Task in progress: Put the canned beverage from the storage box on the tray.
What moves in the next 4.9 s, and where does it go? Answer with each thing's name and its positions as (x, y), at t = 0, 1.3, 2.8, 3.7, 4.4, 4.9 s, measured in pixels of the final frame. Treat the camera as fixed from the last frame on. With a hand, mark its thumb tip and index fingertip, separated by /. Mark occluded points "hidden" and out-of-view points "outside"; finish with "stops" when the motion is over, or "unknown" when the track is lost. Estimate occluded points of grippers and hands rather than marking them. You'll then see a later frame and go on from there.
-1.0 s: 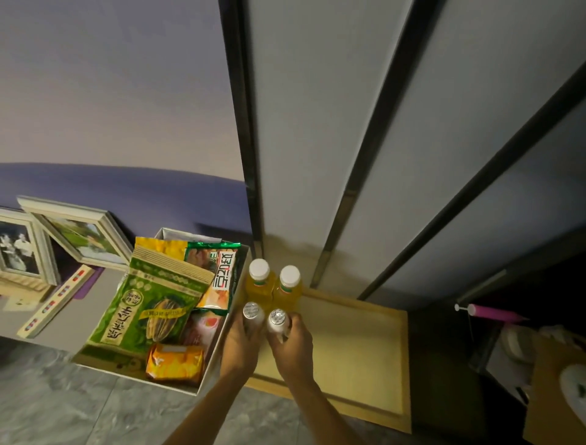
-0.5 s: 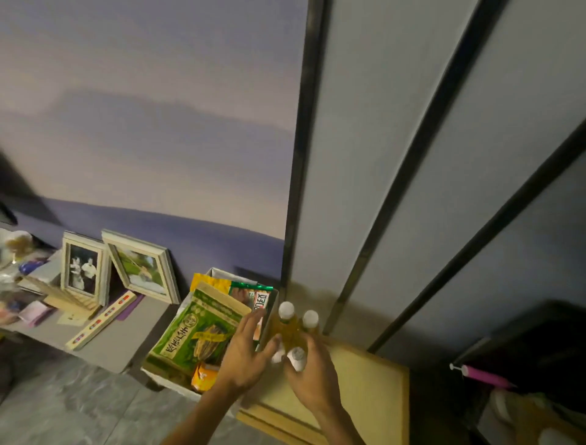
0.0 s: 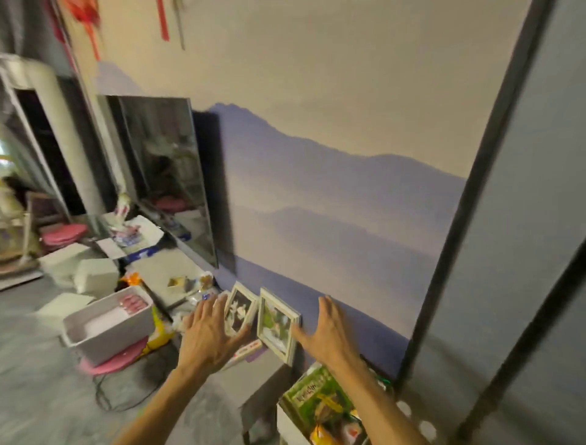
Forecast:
four-pack of red cans with gold lids: (133, 304) (133, 304) (128, 299) (116, 285) (93, 217) (75, 256)
left hand: (252, 319)/(229, 293) (51, 266)/(31, 263) (115, 306)/(130, 292) (104, 288)/(121, 280) (93, 208)/(103, 209) (87, 236)/(100, 242)
right hand: (292, 315)/(325, 291) (80, 266)/(108, 254) (120, 310)/(141, 304) (115, 297)/(130, 287) (91, 223)/(108, 219) (46, 268)/(59, 259)

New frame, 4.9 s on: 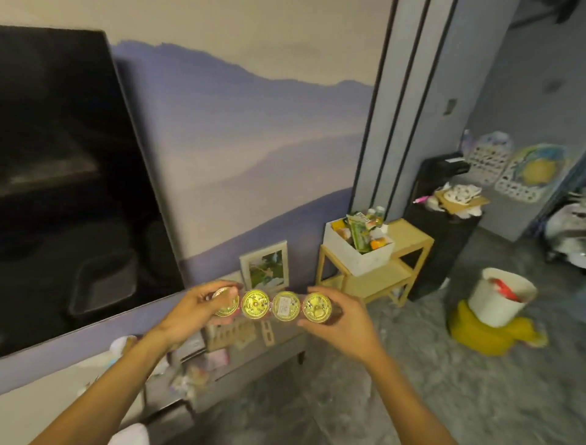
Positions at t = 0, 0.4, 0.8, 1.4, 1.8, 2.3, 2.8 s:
four-pack of red cans with gold lids: (271, 306) (410, 279) (445, 255) (444, 211) (430, 215) (397, 237) (390, 248)
left hand: (236, 289)/(242, 286) (391, 286)/(382, 259) (430, 257)/(424, 239) (430, 210)/(423, 199) (427, 215)/(414, 210) (396, 241)/(385, 236) (385, 252)/(374, 246)
right hand: (301, 323)/(308, 292) (448, 290)/(456, 269) (479, 261)/(483, 246) (468, 206)/(467, 202) (452, 203)/(442, 204) (412, 228)/(404, 226) (402, 240)/(396, 237)

